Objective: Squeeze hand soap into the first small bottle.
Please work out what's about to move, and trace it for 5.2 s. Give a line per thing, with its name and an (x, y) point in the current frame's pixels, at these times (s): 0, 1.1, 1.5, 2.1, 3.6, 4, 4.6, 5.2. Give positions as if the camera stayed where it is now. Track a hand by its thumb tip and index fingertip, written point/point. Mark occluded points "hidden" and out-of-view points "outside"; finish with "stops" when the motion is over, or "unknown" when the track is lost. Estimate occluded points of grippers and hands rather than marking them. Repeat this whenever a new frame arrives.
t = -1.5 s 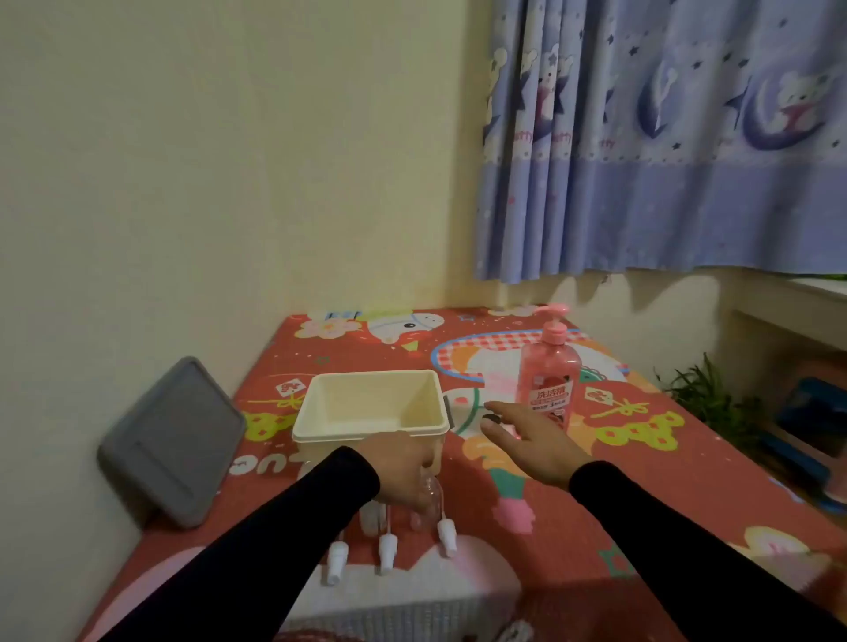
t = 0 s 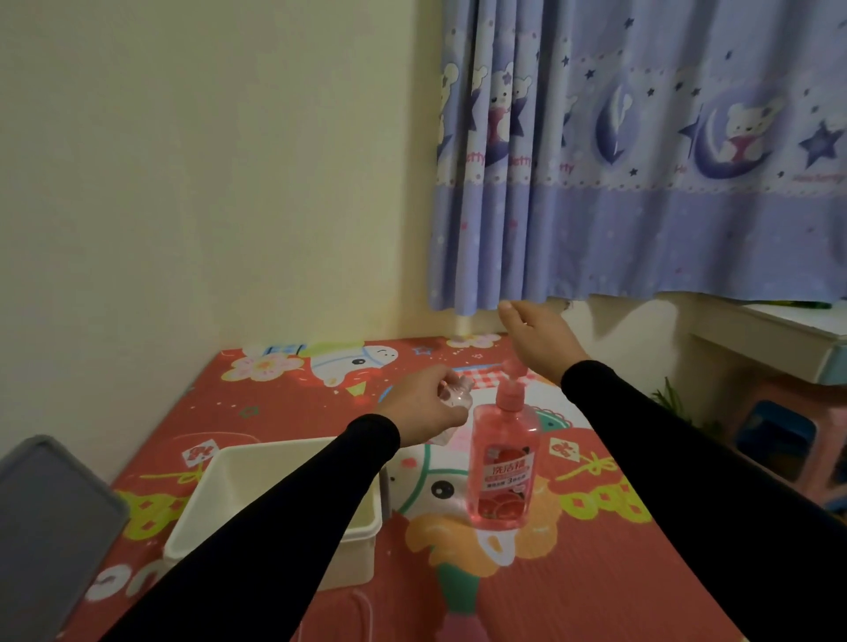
small clear plastic bottle: (450, 404) (473, 389) stops
left hand: (468, 407)/(460, 385) (485, 386)/(484, 351) (486, 387)/(480, 360) stops

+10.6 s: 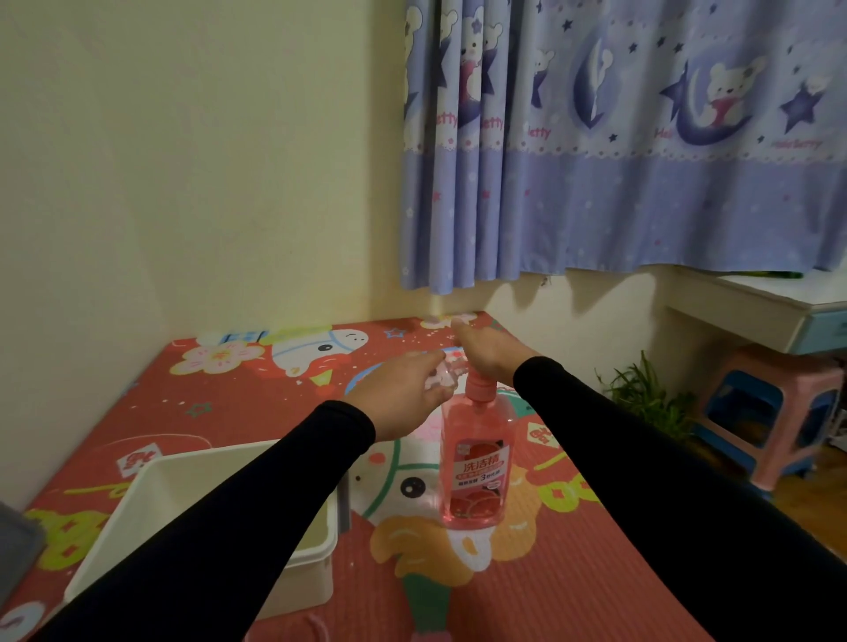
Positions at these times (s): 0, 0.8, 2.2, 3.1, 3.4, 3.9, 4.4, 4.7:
left hand: (454, 383)/(445, 369) (453, 374)/(449, 360) (453, 372)/(449, 349) (454, 377)/(448, 367) (453, 382)/(447, 366) (454, 381)/(448, 372) (454, 382)/(449, 374) (454, 374)/(452, 365)
right hand: (460, 327)/(461, 342) (456, 314)/(452, 342) (452, 306)/(452, 331) (452, 311)/(450, 330) (452, 316)/(447, 340) (454, 318)/(450, 333) (456, 319)/(453, 335) (456, 308)/(450, 332)

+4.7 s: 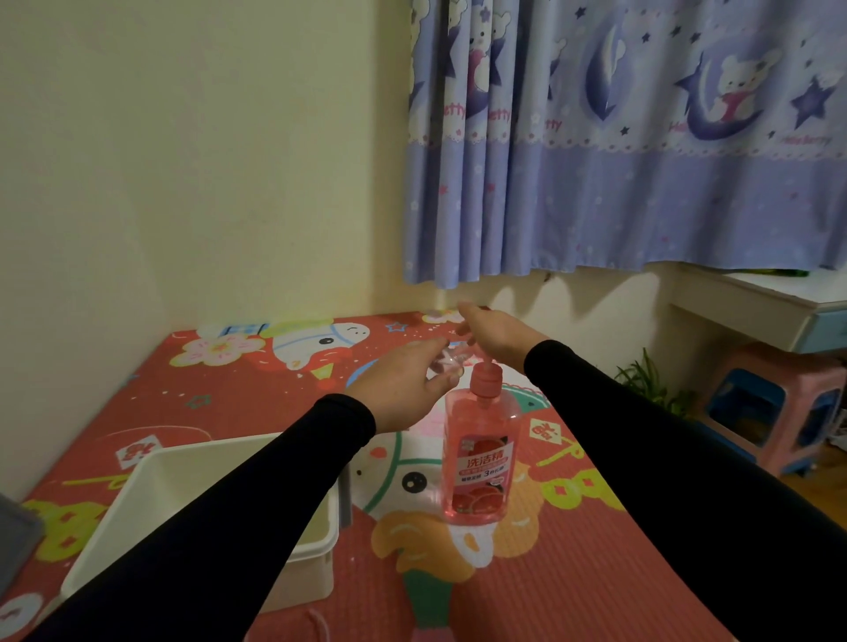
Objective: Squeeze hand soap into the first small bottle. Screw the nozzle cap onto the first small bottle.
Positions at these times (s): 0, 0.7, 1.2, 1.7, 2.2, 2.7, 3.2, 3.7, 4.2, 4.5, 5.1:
small clear plastic bottle: (442, 367) (444, 374) (436, 368) (423, 385) (380, 395) (307, 489) (254, 573) (255, 590) (275, 594) (294, 599) (298, 608)
white spray nozzle cap with tube: hidden hidden hidden hidden outside outside outside (321, 635) (414, 421) (410, 419) (352, 482)
left hand: (460, 369)/(457, 360) (460, 377)/(454, 377) (456, 370)/(455, 353) (441, 379)/(440, 360) (401, 393)/(394, 370) (333, 488)/(322, 457) (280, 566)/(265, 524) (280, 589)/(266, 546) (305, 605)/(292, 562) (320, 617)/(310, 560) (336, 614)/(336, 556)
right hand: (461, 302)/(455, 326) (461, 307)/(459, 326) (472, 289)/(465, 325) (490, 270)/(463, 308) (471, 284)/(465, 312) (378, 539)/(372, 506) outside outside (413, 435)/(390, 440) (405, 427)/(382, 438) (340, 505)/(326, 503)

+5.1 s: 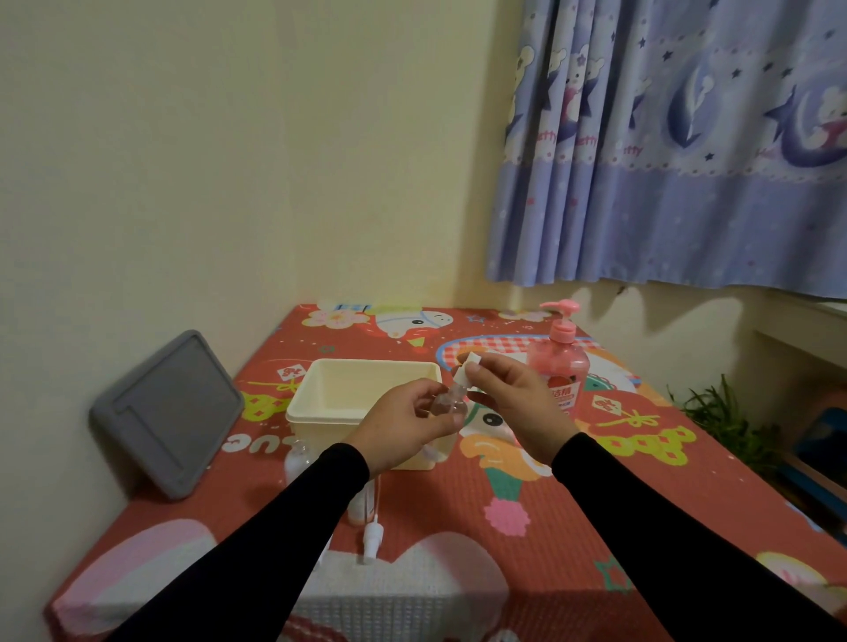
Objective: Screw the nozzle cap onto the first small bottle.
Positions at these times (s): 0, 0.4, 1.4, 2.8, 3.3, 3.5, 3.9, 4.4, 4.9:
small clear plastic bottle: (441, 417) (440, 415) (440, 400) (438, 402) (440, 402) (438, 400) (436, 401) (434, 397) (432, 394)
left hand: (466, 417)/(461, 399) (464, 410)/(466, 398) (474, 394)/(454, 379) (468, 401)/(453, 385) (470, 401)/(453, 386) (464, 398)/(451, 384) (468, 401)/(450, 386) (462, 400)/(448, 386) (461, 398)/(446, 379)
right hand: (469, 365)/(456, 369) (468, 369)/(449, 366) (458, 352)/(461, 368) (461, 351)/(444, 364) (445, 359)/(450, 373) (454, 356)/(441, 363) (445, 364)/(460, 376) (448, 359)/(467, 379) (452, 368)/(442, 371)

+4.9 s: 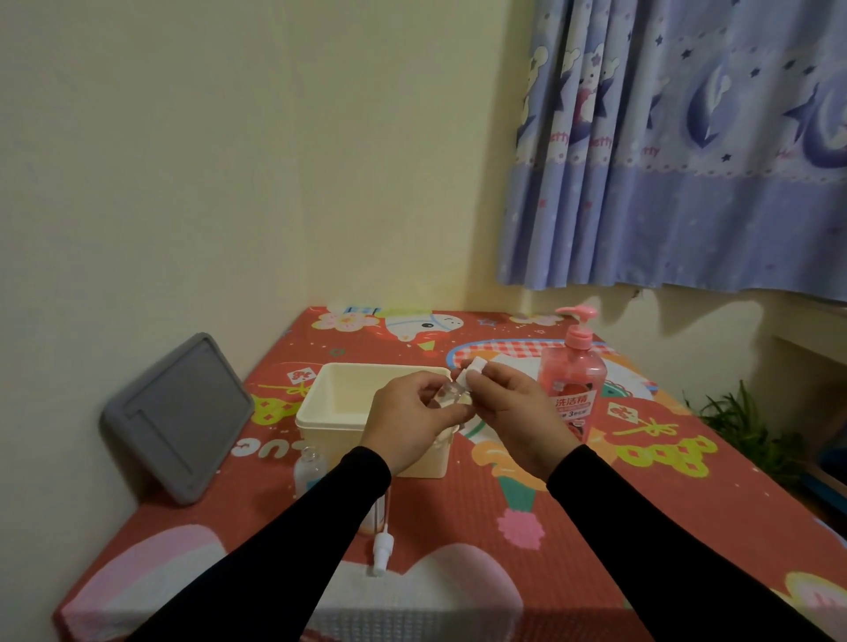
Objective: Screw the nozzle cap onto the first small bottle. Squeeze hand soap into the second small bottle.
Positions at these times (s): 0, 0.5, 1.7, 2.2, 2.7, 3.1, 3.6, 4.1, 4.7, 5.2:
small clear plastic bottle: (445, 402) (444, 404) (454, 413) (456, 488) (460, 501) (453, 504) stops
white spray nozzle cap with tube: (470, 373) (468, 373) (477, 378) (465, 453) (462, 466) stops
small clear plastic bottle: (373, 514) (373, 514) (373, 514) (373, 514) (373, 514) (373, 492) (402, 413) (507, 327) (550, 303) (553, 307)
left hand: (475, 407)/(459, 387) (472, 408)/(459, 389) (484, 414)/(474, 413) (472, 488)/(468, 475) (467, 468)/(465, 456) (390, 470)/(367, 446) (409, 422)/(397, 400) (505, 350)/(503, 325) (542, 325)/(542, 309) (546, 323)/(555, 298)
right hand: (466, 375)/(455, 379) (463, 376)/(458, 378) (470, 383)/(464, 394) (479, 426)/(473, 419) (497, 466)/(496, 436) (495, 475)/(497, 444) (502, 418)/(504, 386) (563, 288)/(562, 285) (579, 262)/(571, 295) (557, 295)/(555, 322)

